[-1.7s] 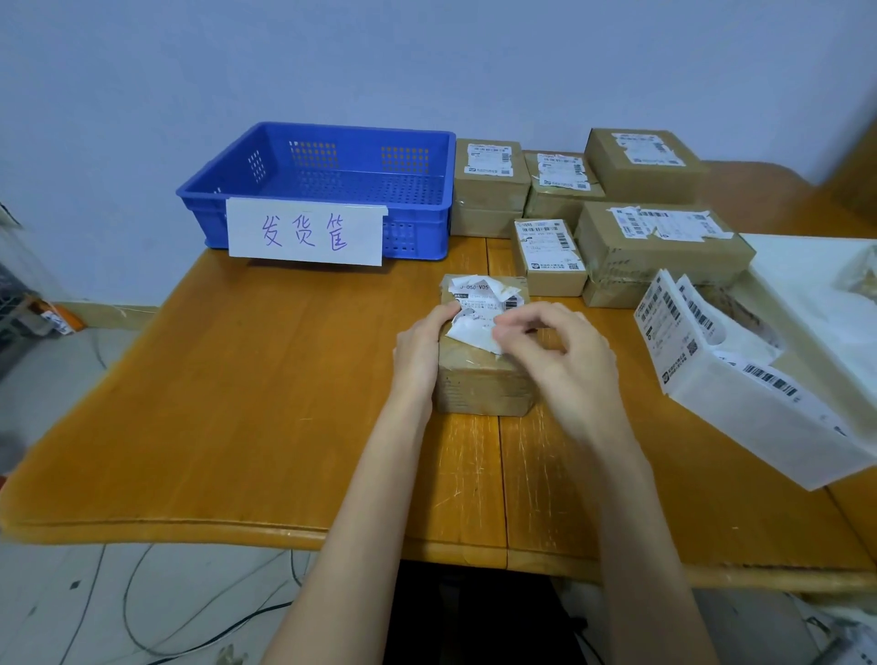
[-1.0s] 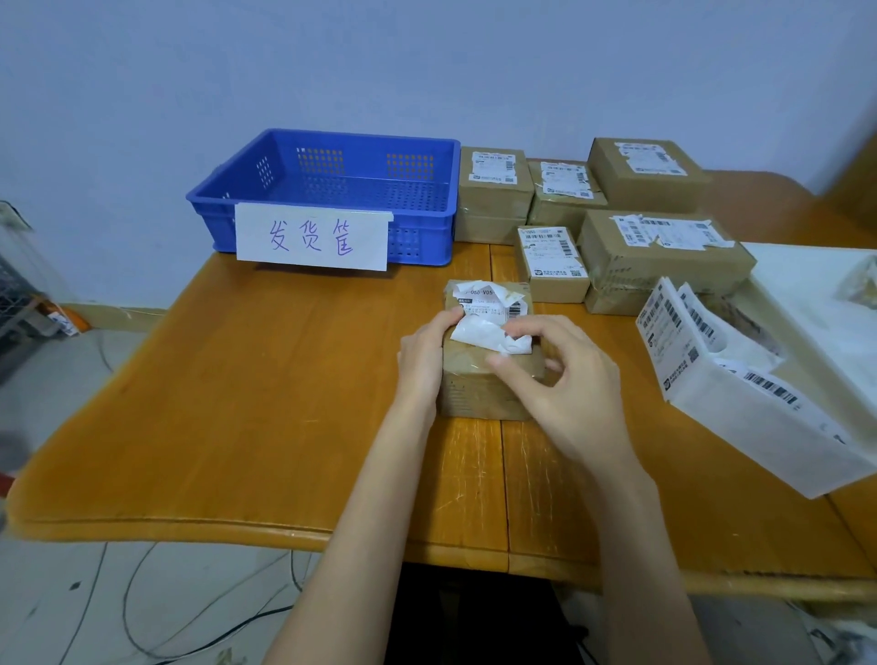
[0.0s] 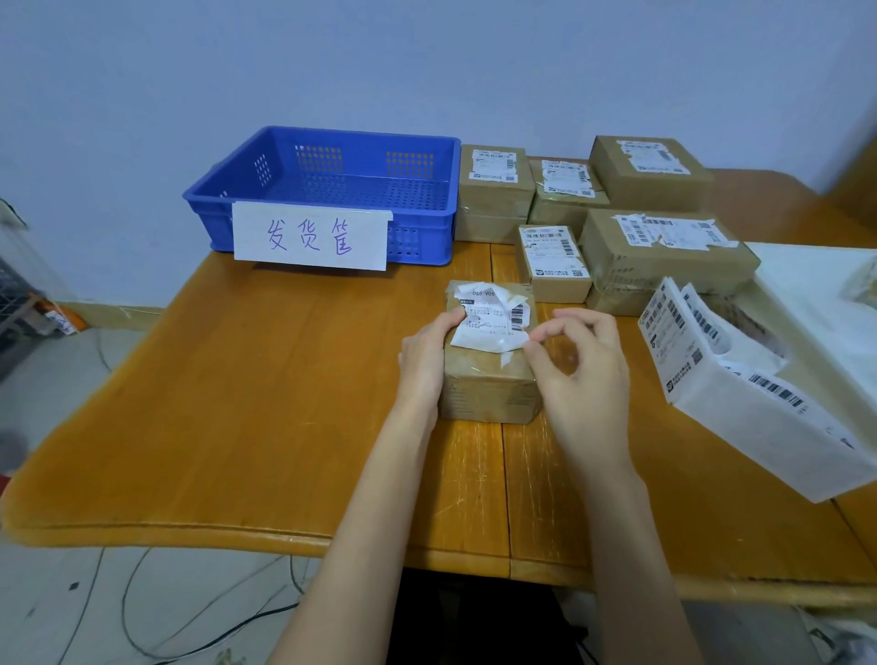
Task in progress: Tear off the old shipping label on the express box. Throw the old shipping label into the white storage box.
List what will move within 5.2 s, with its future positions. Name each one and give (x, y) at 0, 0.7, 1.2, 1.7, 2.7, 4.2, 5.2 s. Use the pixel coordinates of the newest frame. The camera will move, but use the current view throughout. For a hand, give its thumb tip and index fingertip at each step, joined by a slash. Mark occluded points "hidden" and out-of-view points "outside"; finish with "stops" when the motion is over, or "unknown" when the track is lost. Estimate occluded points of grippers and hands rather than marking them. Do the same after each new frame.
crumpled old shipping label: (491, 317) (490, 317) (478, 326) (486, 319) (492, 315) (548, 277) (583, 266)
left hand: (465, 308)/(480, 325) (463, 301)/(466, 316) (464, 305)/(474, 316) (466, 302)/(470, 317) (462, 306)/(469, 314) (468, 294)/(462, 315) (553, 273)/(553, 298)
right hand: (529, 343)/(528, 340) (540, 319)/(542, 305) (496, 297)/(489, 307) (502, 299)/(527, 264) (466, 343)/(481, 342) (527, 292)/(534, 310) (581, 284)/(606, 269)

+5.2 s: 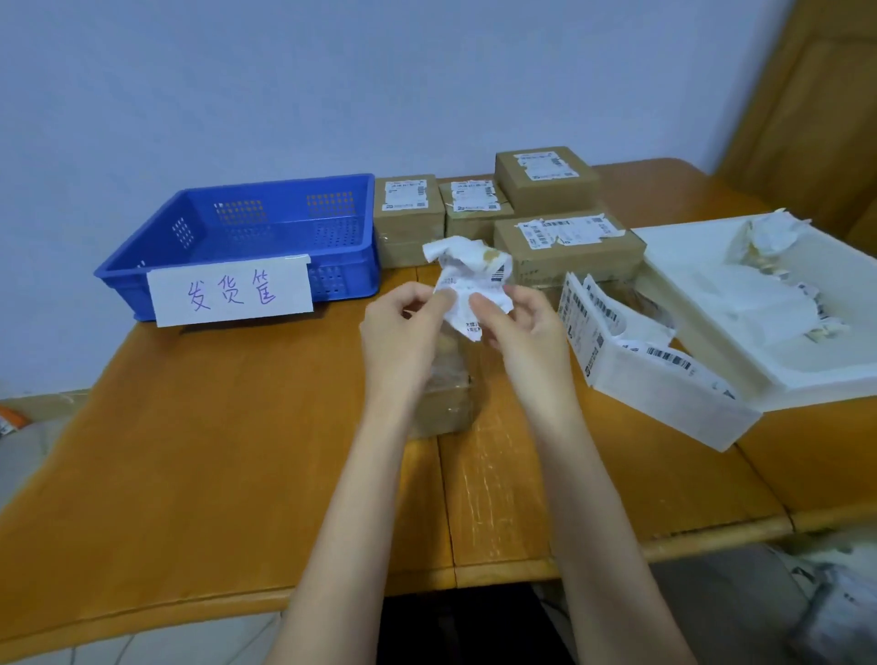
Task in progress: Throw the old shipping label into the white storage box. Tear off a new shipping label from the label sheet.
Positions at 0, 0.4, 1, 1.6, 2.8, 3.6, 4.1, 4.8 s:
crumpled old shipping label: (470, 281) (791, 272) (768, 335) (754, 345) (759, 336) stops
long white label sheet: (644, 373) (644, 373) (644, 373) (644, 373) (617, 363) (580, 414) (545, 409) (547, 415)
left hand: (448, 291)/(450, 314) (722, 286)/(689, 336) (734, 325)/(727, 358) (733, 319)/(726, 355) (572, 328)/(571, 334) (564, 297)/(555, 274) (543, 300)/(537, 304) (539, 324)/(544, 301)
right hand: (472, 297)/(493, 280) (781, 277)/(768, 274) (784, 338)/(775, 342) (756, 350)/(782, 353) (650, 333)/(627, 323) (617, 313)/(609, 313) (598, 315)/(603, 294) (571, 324)/(568, 322)

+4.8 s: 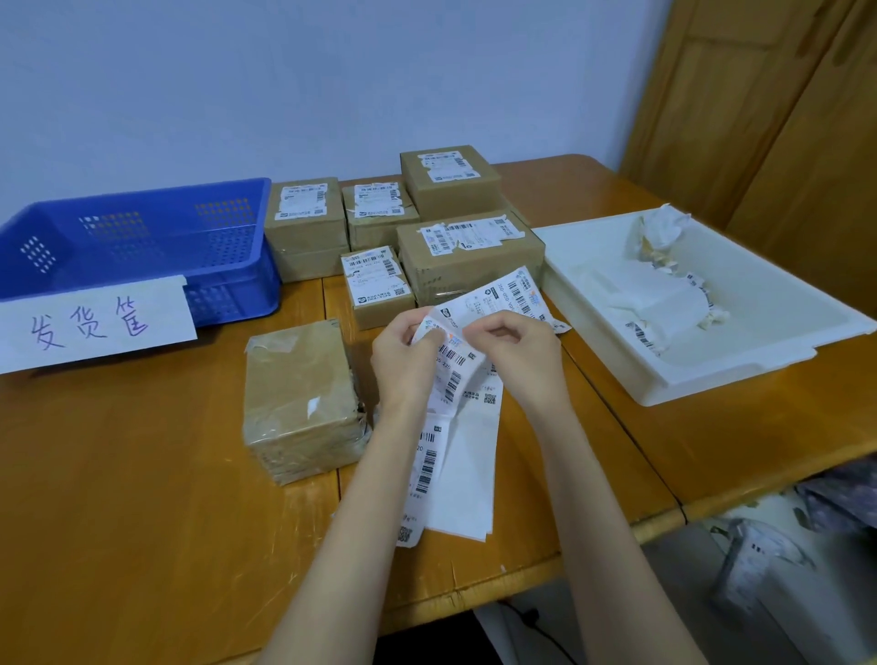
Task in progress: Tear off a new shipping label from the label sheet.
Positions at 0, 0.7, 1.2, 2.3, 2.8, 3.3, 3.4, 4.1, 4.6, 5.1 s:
long white label sheet: (456, 428) (455, 437) (456, 440) (454, 443) (459, 443) (460, 444) (460, 445) (459, 446) stops
new white shipping label: (500, 302) (514, 306) (510, 316) (517, 323) (510, 327) (505, 310) (501, 312) (493, 313) (487, 326) (477, 332)
left hand: (438, 336)/(441, 311) (462, 342)/(462, 322) (462, 353)/(467, 329) (469, 358)/(467, 333) (464, 357)/(470, 344) (451, 355)/(467, 352) (451, 353)/(471, 352) (476, 369)/(481, 354) unknown
right hand: (468, 334)/(463, 333) (463, 319)/(468, 323) (471, 337)/(470, 333) (502, 332)/(497, 332) (499, 336)/(488, 360) (504, 317)/(486, 346) (481, 348)/(484, 350) (504, 332)/(496, 337) (501, 333)/(500, 346) (482, 326)/(483, 343)

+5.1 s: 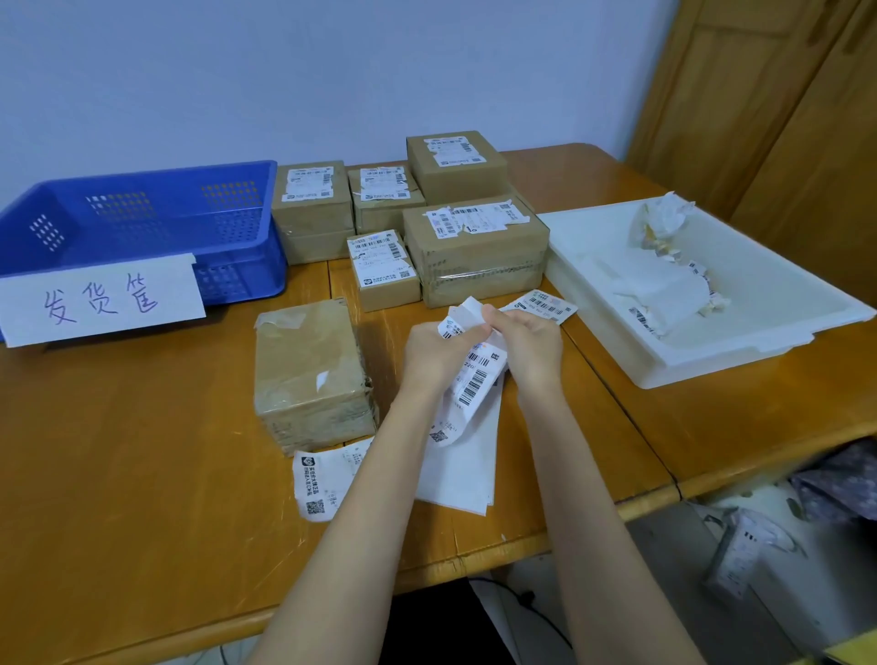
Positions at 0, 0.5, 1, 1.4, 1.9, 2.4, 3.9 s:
long white label sheet: (456, 429) (457, 430) (455, 433) (450, 437) (438, 443) stops
new white shipping label: (481, 314) (492, 321) (501, 311) (497, 311) stops
left hand: (490, 327)/(482, 340) (488, 337)/(475, 351) (482, 343)/(474, 359) (472, 354)/(465, 369) (462, 367)/(455, 379) (457, 371)/(452, 384) (451, 364)/(449, 385)
right hand: (486, 308)/(486, 326) (491, 312)/(492, 323) (497, 308)/(498, 330) (497, 308)/(500, 331) (504, 304)/(501, 323) (499, 300)/(498, 318) (512, 287)/(508, 304)

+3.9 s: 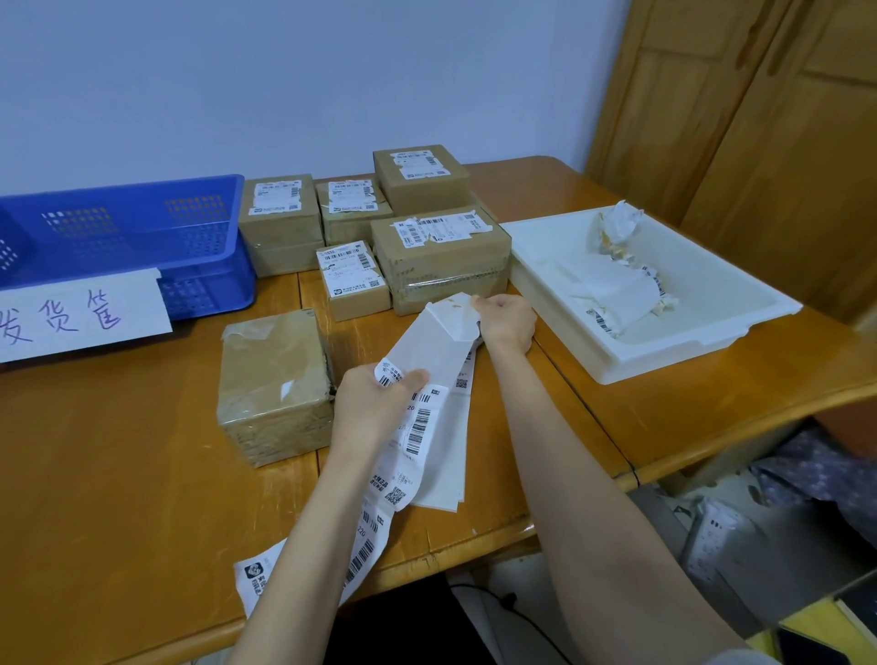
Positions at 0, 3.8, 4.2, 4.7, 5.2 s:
long white label sheet: (414, 446) (393, 434) (415, 437) (423, 461) (427, 436)
new white shipping label: (462, 314) (486, 304) (487, 281) (480, 253) (469, 256)
left hand: (420, 368)/(418, 388) (399, 363)/(387, 383) (414, 378)/(397, 367) (427, 406)/(459, 345) (442, 345)/(447, 327)
right hand: (479, 293)/(475, 310) (515, 291)/(501, 298) (523, 270)/(510, 289) (522, 214)/(512, 265) (507, 227)/(502, 268)

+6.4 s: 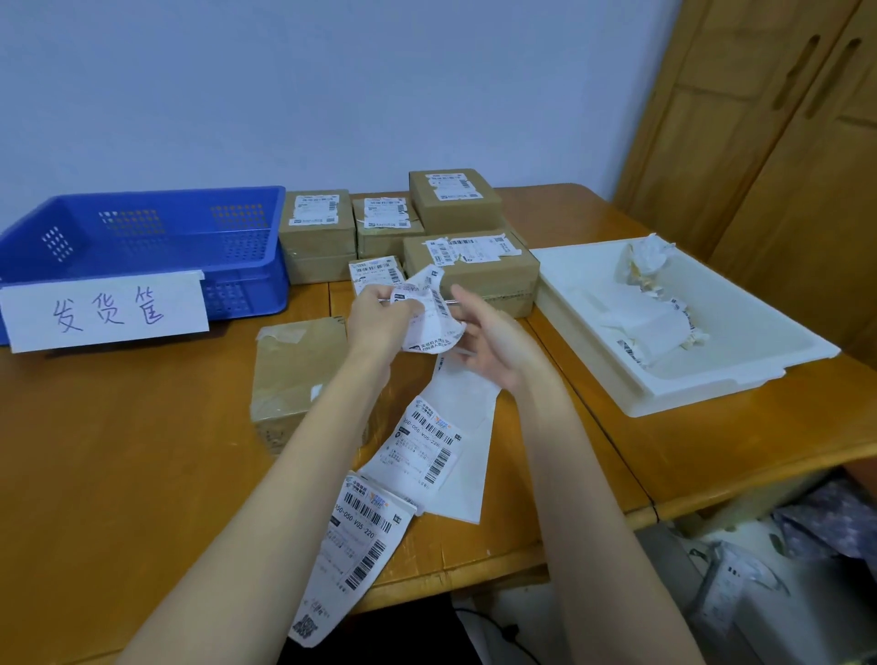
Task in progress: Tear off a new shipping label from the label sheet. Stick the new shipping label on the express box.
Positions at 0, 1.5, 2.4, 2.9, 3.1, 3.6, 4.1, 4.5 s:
new white shipping label: (428, 315) (305, 348) (305, 352) (302, 340) (298, 343) (298, 347) (301, 348) (304, 351)
left hand: (417, 302)/(406, 294) (269, 311)/(274, 341) (265, 315)/(268, 323) (265, 316)/(275, 329) (251, 312)/(262, 342) (249, 312)/(258, 341) (260, 320)/(267, 331) (266, 326)/(268, 322)
right hand: (446, 291)/(430, 315) (321, 323)/(333, 348) (301, 335)/(330, 337) (305, 316)/(319, 327) (304, 315)/(314, 328) (302, 327)/(323, 334) (304, 333)/(327, 334) (302, 336)/(335, 336)

